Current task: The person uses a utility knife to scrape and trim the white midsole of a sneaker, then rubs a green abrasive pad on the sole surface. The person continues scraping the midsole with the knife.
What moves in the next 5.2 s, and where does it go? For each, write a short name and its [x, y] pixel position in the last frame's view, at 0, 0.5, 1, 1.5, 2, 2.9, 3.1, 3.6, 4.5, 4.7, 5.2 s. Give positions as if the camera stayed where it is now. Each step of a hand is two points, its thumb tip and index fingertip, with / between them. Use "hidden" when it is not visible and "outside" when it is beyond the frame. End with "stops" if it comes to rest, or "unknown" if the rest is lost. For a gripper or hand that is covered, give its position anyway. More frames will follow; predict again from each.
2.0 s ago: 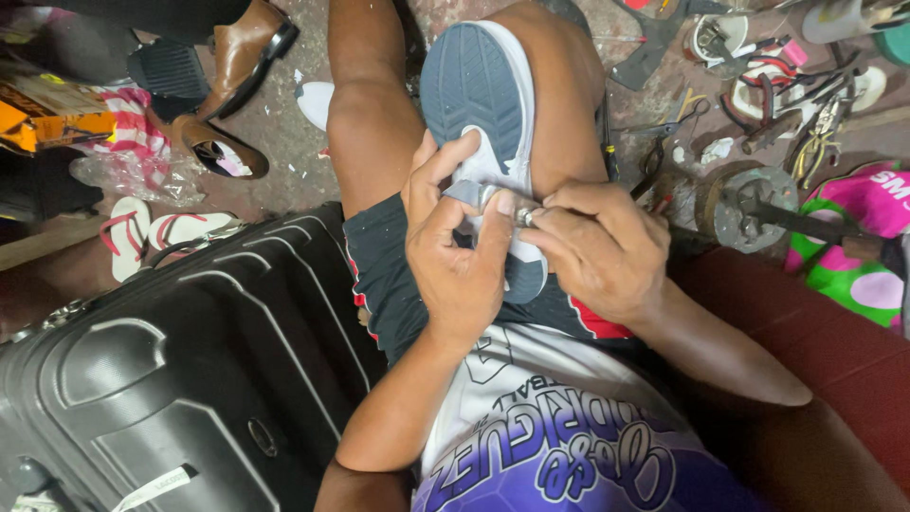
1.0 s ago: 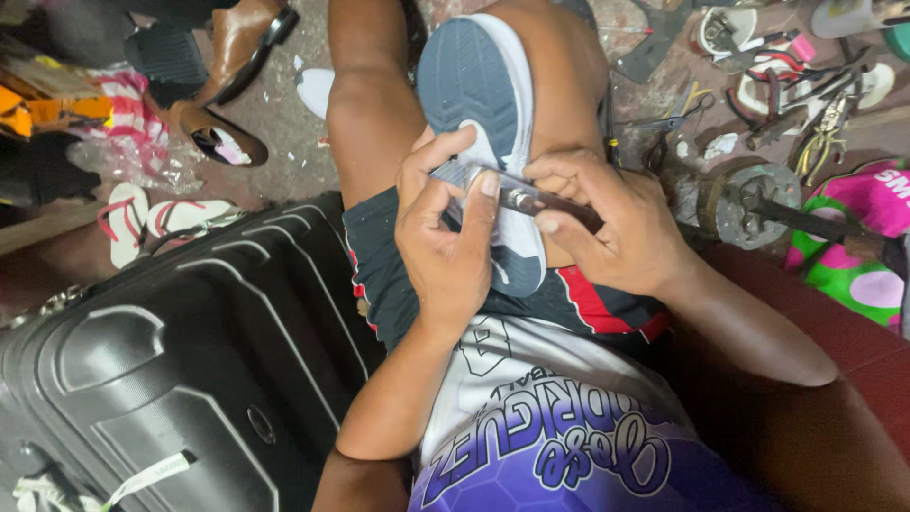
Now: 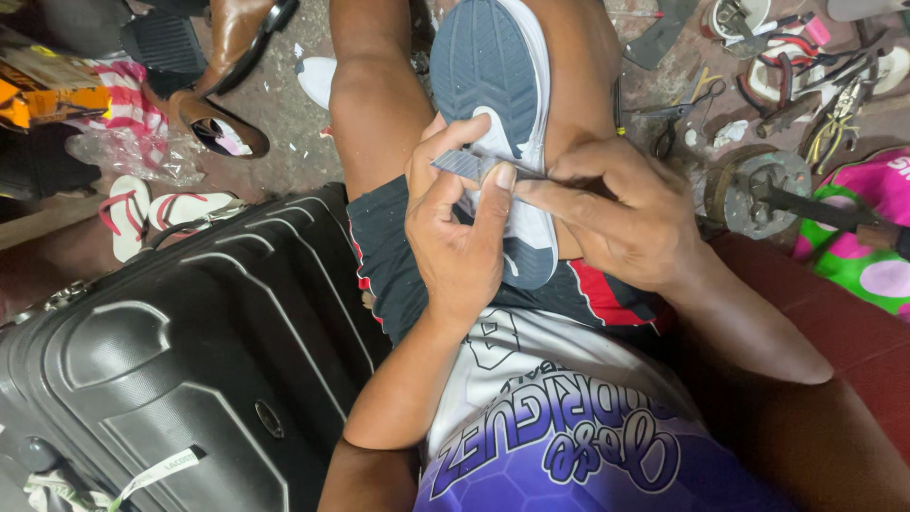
white sneaker with blue-gray sole: [498, 131] [509, 134] [495, 148] [490, 158] [490, 162] [502, 172] [511, 175] [522, 171] [530, 168] stops
utility knife: [518, 178] [529, 184] [577, 162] [603, 181] [591, 206] [582, 209] [583, 208] [585, 207] [591, 211] stops
left hand: [508, 175]/[496, 192] [519, 177]/[507, 193] [501, 198]/[476, 178] [508, 197]/[464, 183] [496, 190]/[479, 182] [457, 148]/[423, 114] [521, 102]/[462, 75] [539, 108]/[469, 83] [547, 104]/[476, 72] [545, 109]/[473, 77] [550, 103]/[476, 77]
right hand: [558, 205]/[527, 187] [526, 206]/[540, 175] [571, 194]/[591, 142] [600, 220]/[613, 161] [601, 241]/[603, 184] [596, 237]/[574, 194] [595, 232]/[570, 192] [610, 231]/[571, 189] [611, 240]/[583, 191] [617, 239]/[594, 190] [623, 238]/[582, 194]

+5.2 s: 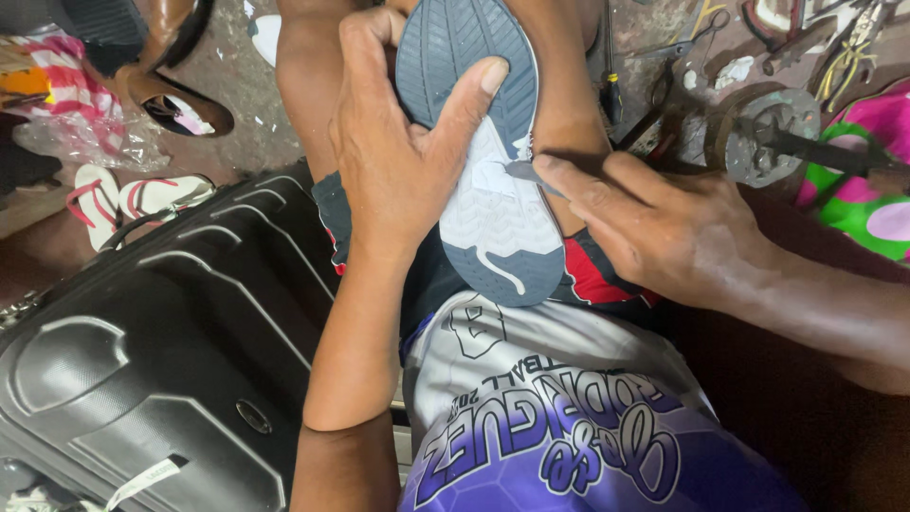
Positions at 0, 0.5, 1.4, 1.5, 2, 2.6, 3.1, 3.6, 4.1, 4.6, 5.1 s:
right hand: [598, 214]/[549, 170] [592, 222]/[559, 169] [603, 221]/[556, 168] [606, 221]/[560, 169] [600, 211]/[553, 166] [600, 213]/[559, 165] [597, 219]/[557, 170] [601, 221]/[560, 169] [595, 227]/[556, 169] [598, 227]/[557, 176] [593, 236]/[558, 174]

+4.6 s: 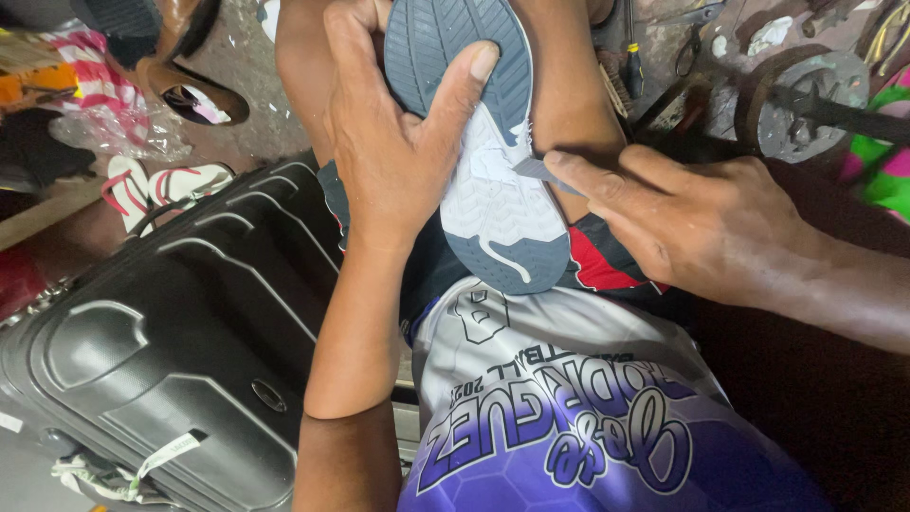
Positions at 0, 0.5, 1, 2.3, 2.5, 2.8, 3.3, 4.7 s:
white sneaker with blue-gray sole: [482, 132] [486, 132] [483, 130] [485, 134] [491, 134] [492, 139] [498, 140] [504, 143]
utility knife: [570, 183] [566, 185] [578, 169] [559, 187] stops
left hand: [487, 53]/[401, 22] [491, 52]/[399, 12] [479, 49]/[395, 12] [493, 179]/[478, 174] [504, 179]/[485, 179] [506, 188]/[488, 187] [510, 192]/[496, 188] [509, 195]/[498, 193]
right hand: [604, 211]/[556, 159] [599, 221]/[558, 156] [617, 210]/[571, 145] [618, 237]/[573, 184] [600, 239]/[548, 173] [607, 234]/[551, 175] [623, 234]/[555, 180] [620, 233]/[550, 180]

